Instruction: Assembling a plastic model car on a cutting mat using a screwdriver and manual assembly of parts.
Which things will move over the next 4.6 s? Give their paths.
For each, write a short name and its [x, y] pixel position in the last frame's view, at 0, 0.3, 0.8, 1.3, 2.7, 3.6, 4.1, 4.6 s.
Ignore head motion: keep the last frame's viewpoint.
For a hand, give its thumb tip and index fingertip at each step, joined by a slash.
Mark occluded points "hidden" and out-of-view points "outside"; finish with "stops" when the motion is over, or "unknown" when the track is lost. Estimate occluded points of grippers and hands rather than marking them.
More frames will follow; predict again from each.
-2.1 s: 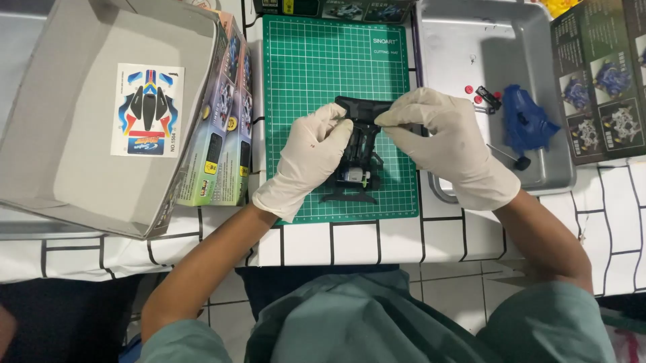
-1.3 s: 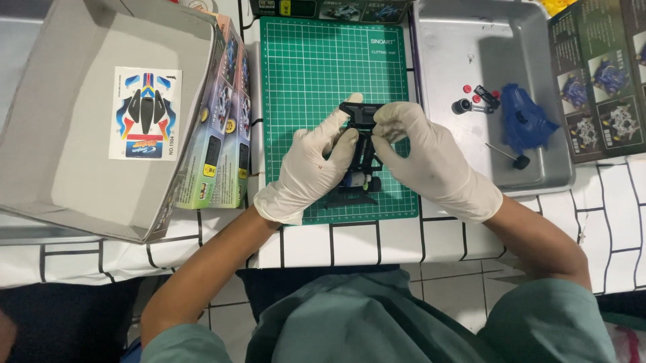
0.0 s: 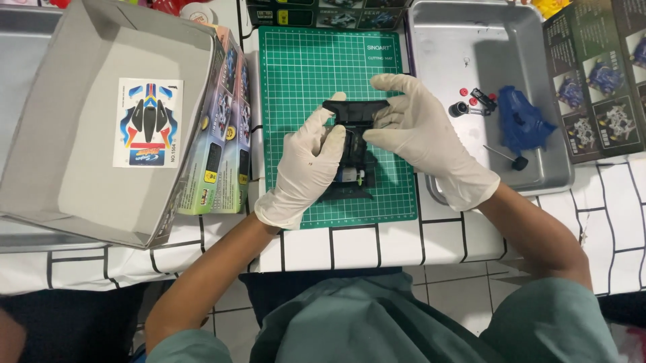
black plastic gear cover: [482, 98] [482, 98] [482, 98] [481, 96] [446, 124] [436, 135] [438, 127] [412, 105]
left hand: [340, 130]/[342, 106] [339, 131]/[343, 107] [343, 136]/[347, 106] [327, 121]/[334, 127] [330, 125]/[335, 117] [331, 128]/[333, 118] [333, 129]/[346, 124] [333, 132]/[350, 116]
right hand: [364, 140]/[379, 80] [359, 141]/[371, 82] [358, 143]/[365, 89] [488, 101]/[489, 87] [462, 157]/[455, 127] [447, 153]/[437, 137] [456, 131]/[447, 125] [428, 117]/[430, 115]

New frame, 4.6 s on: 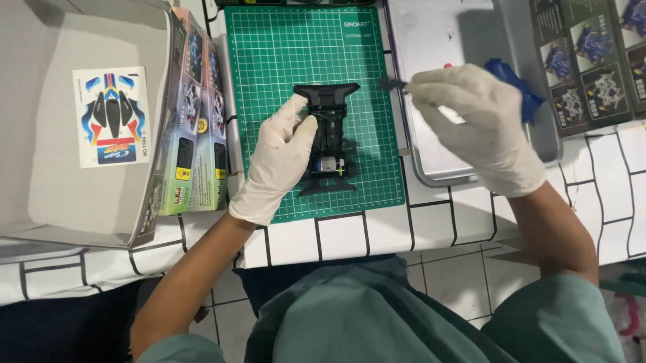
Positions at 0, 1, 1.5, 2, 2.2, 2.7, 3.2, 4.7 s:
black model car chassis: [328, 139] [329, 148] [323, 142] [328, 143] [329, 146] [324, 138] [330, 137] [340, 146]
black plastic gear cover: [394, 85] [329, 110] [320, 106] [330, 107] [332, 111] [325, 98] [335, 99] [342, 114]
narrow black battery clip: [468, 89] [468, 89] [468, 89] [468, 89] [468, 89] [468, 89] [468, 86] [341, 140]
left hand: [311, 118]/[329, 100] [315, 125]/[322, 128] [302, 115]/[311, 116] [316, 120]/[321, 113] [320, 116]/[324, 113] [316, 112]/[323, 113] [319, 114]/[331, 115] [340, 147]/[337, 95]
right hand: [411, 97]/[412, 95] [348, 130]/[341, 119] [345, 121]/[347, 101] [346, 120]/[349, 115] [343, 123]/[347, 118] [365, 96]/[359, 74] [479, 94]/[468, 81] [360, 147]/[351, 140]

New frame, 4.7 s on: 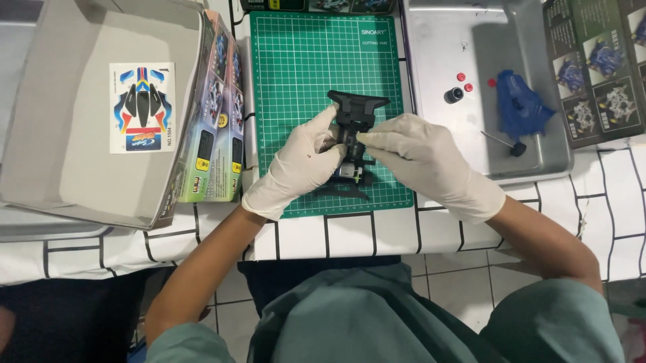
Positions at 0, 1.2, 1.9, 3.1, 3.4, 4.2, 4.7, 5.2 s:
narrow black battery clip: [352, 139] [348, 140] [355, 142] [349, 141] [352, 139] [350, 144] [346, 145] [349, 152]
metal axle with black wheel: [515, 148] [515, 148] [515, 148] [515, 148] [515, 148] [472, 133] [412, 135] [420, 131]
left hand: [351, 147]/[351, 97] [338, 137]/[344, 108] [339, 135]/[347, 118] [334, 128]/[333, 127] [340, 125]/[337, 110] [342, 123]/[316, 139] [335, 121]/[344, 123] [342, 134]/[344, 133]
right hand: [371, 147]/[362, 140] [366, 150]/[357, 143] [374, 138]/[373, 129] [467, 76]/[459, 72] [516, 106]/[516, 94] [462, 139]/[465, 122] [400, 134]/[395, 131] [401, 139]/[394, 134]

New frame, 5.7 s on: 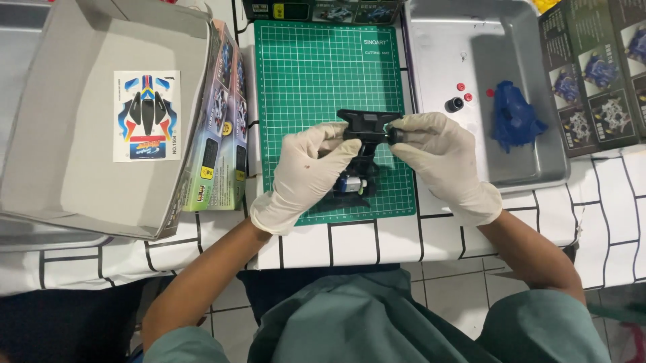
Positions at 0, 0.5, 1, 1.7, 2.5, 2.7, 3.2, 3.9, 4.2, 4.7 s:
black model car chassis: [358, 159] [359, 170] [364, 173] [368, 156] [351, 137] [343, 147] [336, 151] [348, 168] [348, 165] [346, 170]
black plastic gear cover: [368, 130] [383, 148] [386, 149] [381, 127] [375, 119] [376, 147] [366, 154] hidden hidden hidden
metal axle with black wheel: [394, 134] [400, 143] [401, 142] [401, 130] [384, 141] [372, 167] [365, 173] hidden hidden hidden
black wheel: [454, 104] [454, 104] [454, 104] [454, 104] [454, 104] [454, 104] [464, 99] [387, 140] [387, 142] [381, 145]
left hand: [362, 141]/[354, 133] [375, 161]/[369, 145] [383, 165]/[376, 148] [378, 137]/[370, 128] [385, 153]/[354, 87] [379, 178]/[380, 99] [368, 185]/[349, 133] [372, 189]/[371, 150] stops
right hand: [395, 145]/[403, 121] [391, 149]/[402, 130] [397, 147]/[404, 131] [399, 137]/[406, 127] [425, 164]/[399, 151] [464, 101]/[447, 99] [462, 104]/[459, 98] [387, 146]/[381, 128] [386, 151]/[379, 133] [387, 152]/[382, 137]

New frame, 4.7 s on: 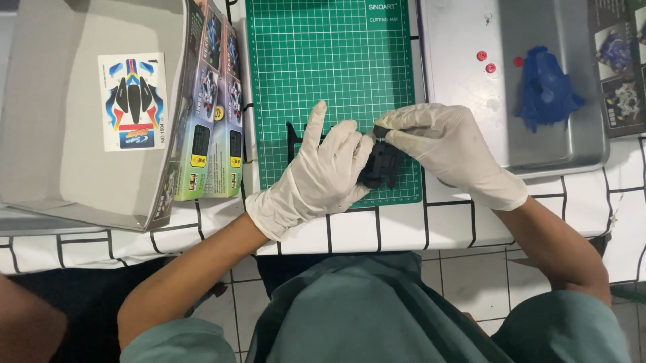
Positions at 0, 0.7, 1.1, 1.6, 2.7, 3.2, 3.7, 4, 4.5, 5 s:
black model car chassis: [344, 158] [345, 152] [346, 153] [349, 147] [349, 153] [322, 105] [344, 109] [349, 116] [356, 151] [354, 143]
black plastic gear cover: hidden hidden hidden hidden [382, 153] [336, 83] [335, 80] [333, 107] [331, 139] [326, 144]
narrow black battery clip: hidden hidden hidden hidden hidden [322, 105] [344, 107] [348, 126] [354, 149] [351, 143]
metal axle with black wheel: hidden hidden hidden hidden [379, 174] [350, 99] [357, 79] [356, 77] [332, 117] [325, 123]
black wheel: [382, 131] [385, 129] [383, 132] [388, 124] [384, 130] [316, 73] [314, 88] [318, 110] [324, 140] [329, 165]
blue car body shell: [546, 89] [546, 89] [546, 89] [546, 89] [546, 89] [546, 89] [535, 82] [529, 78] [531, 72] [539, 69]
left hand: [374, 174]/[367, 136] [371, 166]/[371, 131] [369, 166]/[369, 130] [374, 193]/[359, 102] [358, 176]/[357, 108] [353, 157]/[291, 80] [383, 206]/[367, 123] [331, 131]/[341, 83] [325, 167]/[309, 117] [353, 178]/[307, 126]
right hand: [388, 139]/[384, 121] [390, 135]/[385, 119] [392, 138]/[385, 121] [396, 129]/[389, 116] [371, 167]/[377, 112] [522, 55]/[544, 26] [535, 113]/[545, 85] [561, 89]/[571, 50] [544, 100]/[558, 63] [532, 104]/[572, 51]

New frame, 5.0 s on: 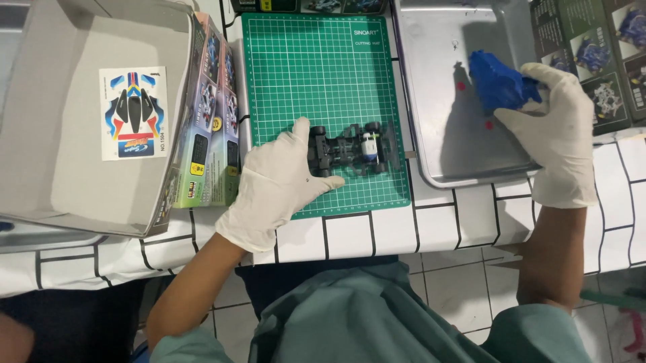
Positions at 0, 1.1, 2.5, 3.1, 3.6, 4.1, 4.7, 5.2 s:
metal axle with black wheel: [318, 132] [318, 133] [307, 134] stops
blue car body shell: [501, 84] [351, 142] [338, 149] [334, 159] [332, 157] [335, 153] [332, 156] [329, 159]
left hand: [345, 183]/[302, 135] [325, 188]/[299, 119] [317, 191]/[296, 123] [320, 193]/[290, 125] [318, 192]/[292, 124] [317, 194]/[292, 127] [317, 193]/[291, 127] [323, 194]/[283, 122]
right hand: [497, 114]/[525, 70] [370, 168]/[365, 134] [344, 171]/[333, 133] [342, 187]/[327, 122] [345, 167]/[322, 142] [351, 170]/[326, 139] [346, 171]/[320, 146] [346, 177]/[319, 144]

